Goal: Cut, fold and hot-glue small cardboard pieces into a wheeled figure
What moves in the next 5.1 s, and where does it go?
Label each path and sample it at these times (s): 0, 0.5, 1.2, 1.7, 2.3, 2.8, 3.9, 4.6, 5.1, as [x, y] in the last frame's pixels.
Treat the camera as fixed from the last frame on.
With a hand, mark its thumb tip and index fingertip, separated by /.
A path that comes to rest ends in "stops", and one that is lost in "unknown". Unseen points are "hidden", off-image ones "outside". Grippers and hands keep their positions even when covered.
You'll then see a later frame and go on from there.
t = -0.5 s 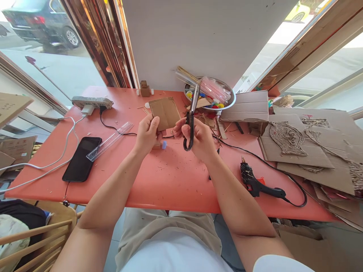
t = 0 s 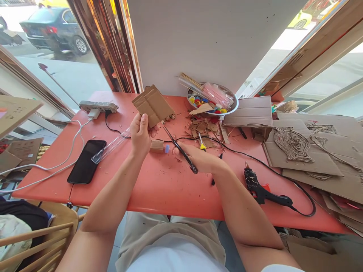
black-handled scissors: [178, 147] [180, 142] [177, 141] [177, 140] [177, 139] [181, 140] stops
small cardboard rectangle: [146, 111] [160, 118] [157, 116] [160, 118] [160, 119] [163, 121] [165, 129] [164, 130] [167, 131]
larger creased cardboard piece: [156, 105] [170, 113] [166, 109] [170, 112] [171, 112] [173, 114] [175, 123] stops
left hand: [150, 108]/[148, 122] [165, 117]/[160, 130] [162, 115]/[158, 128] [166, 119]/[159, 131] [166, 120]/[160, 131] [168, 123]/[162, 134] [172, 126]/[164, 143] [170, 126]/[166, 143] [173, 128]/[166, 145]
right hand: [164, 149]/[178, 157] [164, 142]/[175, 153] [161, 140]/[177, 152] [163, 139]/[175, 152] [162, 140]/[172, 152] [164, 140]/[173, 153] [169, 143]/[182, 157] [167, 142]/[185, 155] [168, 144]/[187, 152]

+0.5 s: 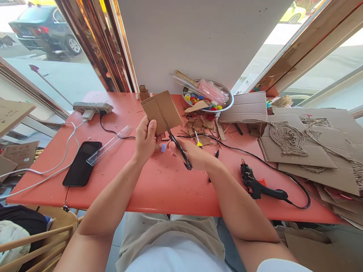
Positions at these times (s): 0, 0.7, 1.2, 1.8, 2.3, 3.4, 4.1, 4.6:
small cardboard rectangle: [154, 117] [150, 115] [154, 117] [154, 118] [157, 120] [159, 128] [158, 129] [161, 130]
larger creased cardboard piece: [164, 111] [159, 108] [163, 110] [164, 111] [167, 113] [169, 122] stops
left hand: [158, 115]/[155, 129] [155, 114]/[153, 127] [159, 117]/[154, 130] [159, 118]/[154, 131] [162, 121]/[157, 133] [165, 125]/[160, 142] [163, 125]/[161, 142] [166, 126]/[162, 144]
right hand: [158, 141]/[171, 152] [155, 139]/[173, 151] [157, 138]/[171, 151] [156, 139]/[168, 151] [158, 139]/[169, 151] [163, 142]/[178, 156] [160, 141]/[181, 153] [162, 143]/[183, 150]

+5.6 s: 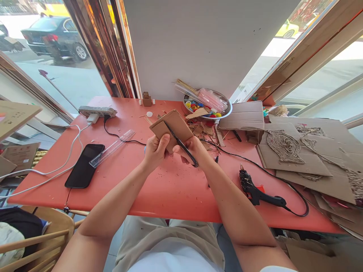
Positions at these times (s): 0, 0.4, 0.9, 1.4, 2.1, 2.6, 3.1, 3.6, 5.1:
black-handled scissors: [180, 143] [181, 141] [190, 135] [188, 142] [185, 152] [187, 149] [183, 147] [180, 145] [199, 127]
small cardboard rectangle: [164, 135] [165, 132] [156, 129] [150, 131] [146, 129] [153, 133] [153, 133] [152, 132] [165, 133]
larger creased cardboard piece: [174, 129] [177, 125] [183, 122] [173, 129] [168, 130] [174, 137] [174, 138] [173, 136] [175, 144]
left hand: [171, 133]/[165, 148] [175, 132]/[166, 139] [161, 124]/[163, 129] [166, 129]/[167, 138] [161, 123]/[157, 134] [173, 131]/[166, 140] [174, 130]/[167, 142] [175, 129]/[161, 142] [186, 146]/[178, 144]
right hand: [163, 148]/[183, 160] [160, 143]/[181, 154] [169, 140]/[189, 152] unknown

